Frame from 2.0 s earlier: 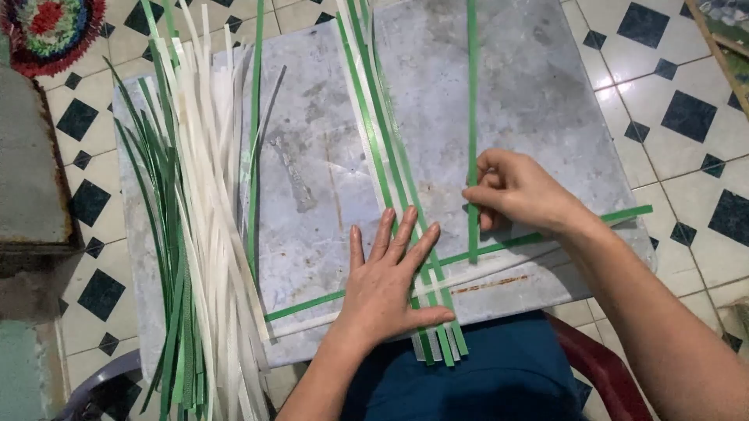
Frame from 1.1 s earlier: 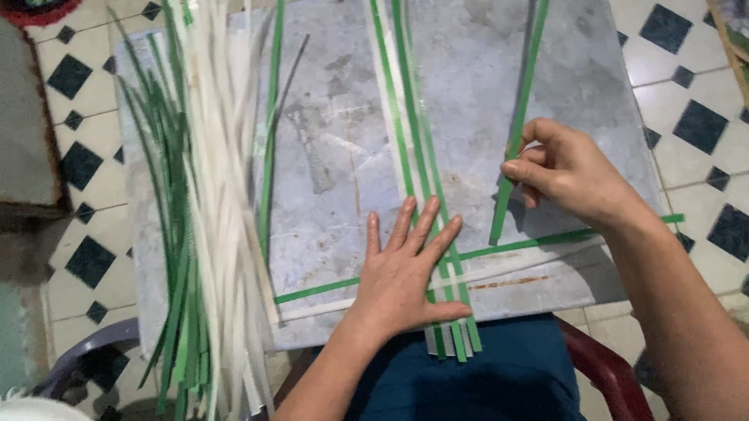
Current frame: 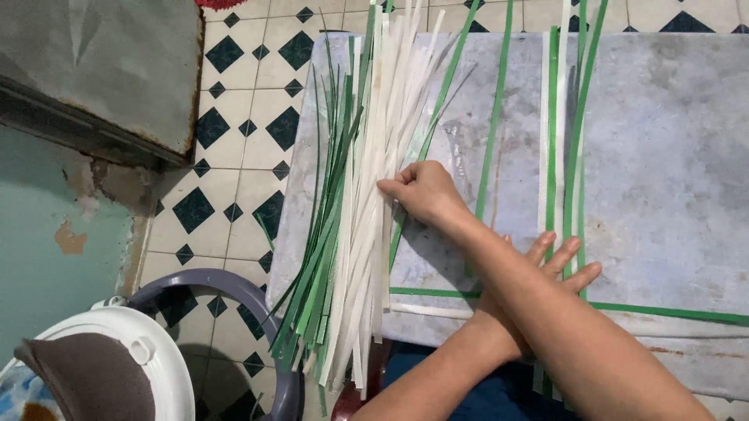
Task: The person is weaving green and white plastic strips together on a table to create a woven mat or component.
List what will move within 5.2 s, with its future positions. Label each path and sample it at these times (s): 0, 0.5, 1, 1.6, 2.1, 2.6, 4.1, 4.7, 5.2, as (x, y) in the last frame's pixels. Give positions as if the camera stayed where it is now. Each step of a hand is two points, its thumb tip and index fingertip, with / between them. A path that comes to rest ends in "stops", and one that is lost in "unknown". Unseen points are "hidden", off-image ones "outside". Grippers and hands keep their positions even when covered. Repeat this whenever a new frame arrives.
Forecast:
white plastic strip: (384, 181) (567, 182) (741, 157) (671, 175) (671, 175) (671, 175) (593, 233) (599, 230) (601, 231)
white plastic cross strip: (626, 329) (626, 329) (626, 329) (626, 329) (614, 326) (607, 325) (617, 327) stops
left hand: (585, 333)/(599, 266) (596, 363)/(607, 268) (597, 360)/(615, 261) (595, 362)/(616, 260) (594, 360)/(615, 260) (591, 362)/(612, 260) (601, 358)/(607, 251) (596, 358)/(615, 261) (600, 361)/(615, 262)
right hand: (380, 181)/(397, 199) (586, 150)/(576, 154) (731, 195)/(736, 209) (706, 262)/(706, 259) (660, 313)/(699, 351) (657, 310)/(677, 338) (601, 258)/(614, 282) (600, 394)/outside (594, 388)/outside

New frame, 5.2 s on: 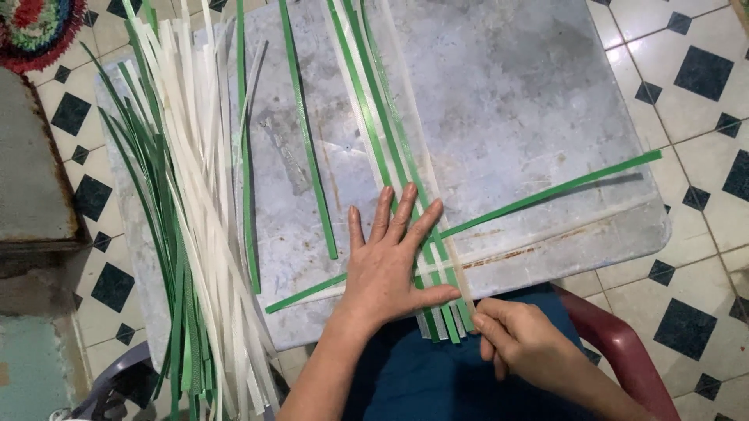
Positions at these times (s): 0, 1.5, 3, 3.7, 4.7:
white plastic strip: (429, 173) (421, 158) stops
translucent white plastic strip: hidden hidden hidden (562, 84) (457, 96)
green plastic cross strip: (463, 226) (454, 236) (469, 243) stops
left hand: (461, 295)/(438, 201) (468, 283)/(440, 201) (450, 282)/(447, 208) (468, 285)/(444, 203) (466, 283)/(441, 202)
right hand: (471, 317)/(483, 348) (467, 242)/(465, 229) (235, 259)/(249, 256) (521, 187)/(522, 185) (460, 156)/(463, 157)

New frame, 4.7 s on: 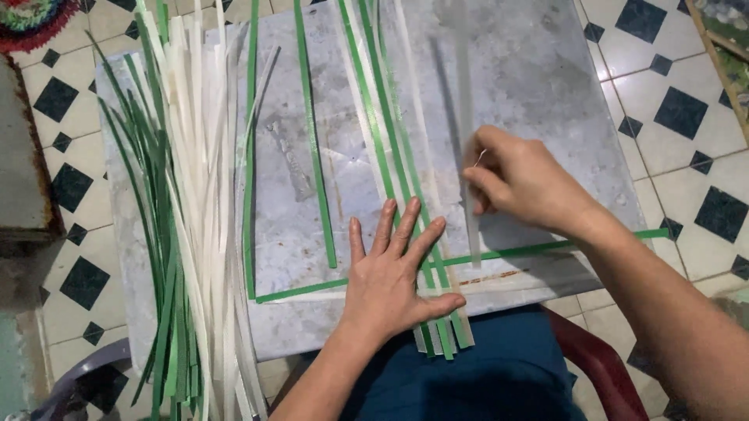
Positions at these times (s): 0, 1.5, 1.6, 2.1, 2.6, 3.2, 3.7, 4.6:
green plastic strip: (311, 129) (311, 129) (311, 129) (311, 129) (311, 129) (311, 129) (538, 104) (472, 137)
translucent white plastic strip: (466, 117) (216, 193) stops
right hand: (465, 174)/(468, 176) (511, 283)/(523, 279) (512, 284)/(523, 282) (308, 186)/(333, 183) (423, 196)/(424, 192) (295, 196)/(339, 205) (518, 183)/(511, 161) (466, 209)/(480, 212)

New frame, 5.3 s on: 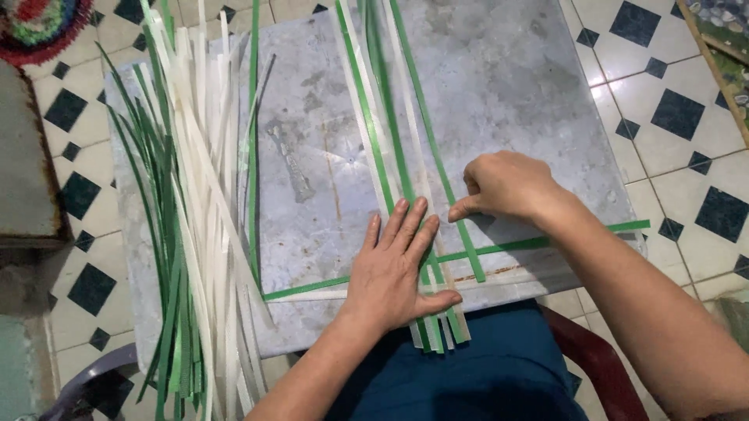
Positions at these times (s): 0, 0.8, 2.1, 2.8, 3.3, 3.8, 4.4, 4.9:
white plastic cross strip: (459, 283) (459, 283) (470, 294) (467, 297) (466, 290) (463, 286) (461, 286) (462, 277)
right hand: (448, 214)/(481, 203) (451, 221)/(485, 210) (510, 297)/(497, 301) (499, 314)/(488, 319) (499, 294)/(460, 276) (504, 293)/(458, 270) (491, 294)/(457, 262) (488, 275)/(471, 255)

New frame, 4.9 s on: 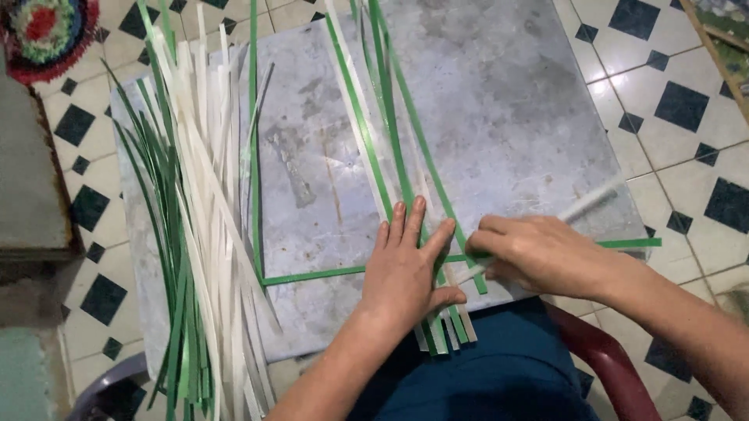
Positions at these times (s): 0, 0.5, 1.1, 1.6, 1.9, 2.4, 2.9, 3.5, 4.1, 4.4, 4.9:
green plastic strip: (421, 146) (423, 146) (436, 175) stops
white plastic cross strip: (463, 277) (465, 273) (465, 273) (465, 273) (465, 275) (463, 278) (463, 278) (487, 257) (487, 257) (487, 257) (507, 252)
left hand: (463, 303)/(449, 221) (463, 306)/(447, 208) (461, 304)/(453, 215) (464, 303)/(453, 214) (464, 305)/(451, 213) (463, 308)/(451, 214) (465, 304)/(450, 213) (461, 283)/(443, 218) (469, 281)/(456, 221) (466, 277)/(455, 217) (461, 271)/(453, 216)
right hand: (490, 274)/(472, 255) (478, 291)/(493, 290) (485, 324)/(492, 324) (483, 254)/(488, 254) (483, 276)/(480, 252) (472, 277)/(473, 262) (481, 283)/(483, 259) (418, 268)/(415, 254) (350, 316)/(326, 276) (343, 286)/(324, 273) (348, 293)/(318, 277)

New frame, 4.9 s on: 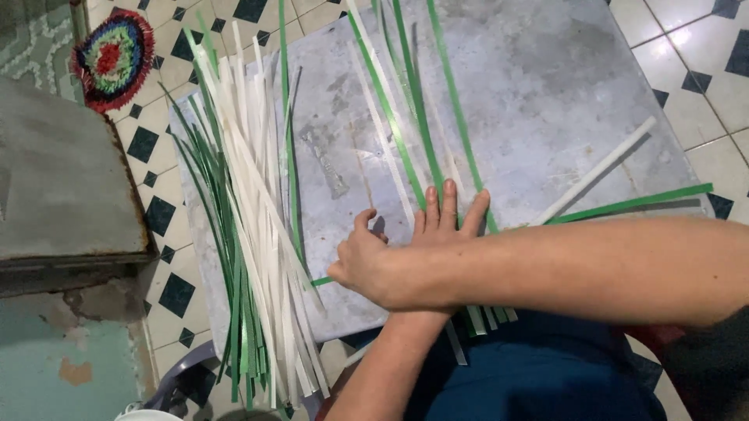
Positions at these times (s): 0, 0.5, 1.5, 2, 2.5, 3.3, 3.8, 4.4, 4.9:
green plastic strip: (470, 161) (470, 161) (470, 161) (471, 153) (471, 156) (463, 147) (466, 162) stops
white plastic cross strip: (538, 222) (594, 215) (496, 254) stops
left hand: (495, 248)/(483, 193) (486, 247)/(488, 190) (498, 283)/(480, 188) (499, 282)/(482, 194) (497, 282)/(483, 197) (497, 284)/(483, 202) (498, 280)/(482, 204) stops
right hand: (384, 274)/(355, 260) (396, 268)/(371, 257) (505, 253)/(505, 219) (515, 300)/(520, 322) (514, 303)/(527, 327) (480, 191)/(452, 165) (499, 214)/(483, 187) (439, 356)/(474, 382) (445, 325)/(428, 346)

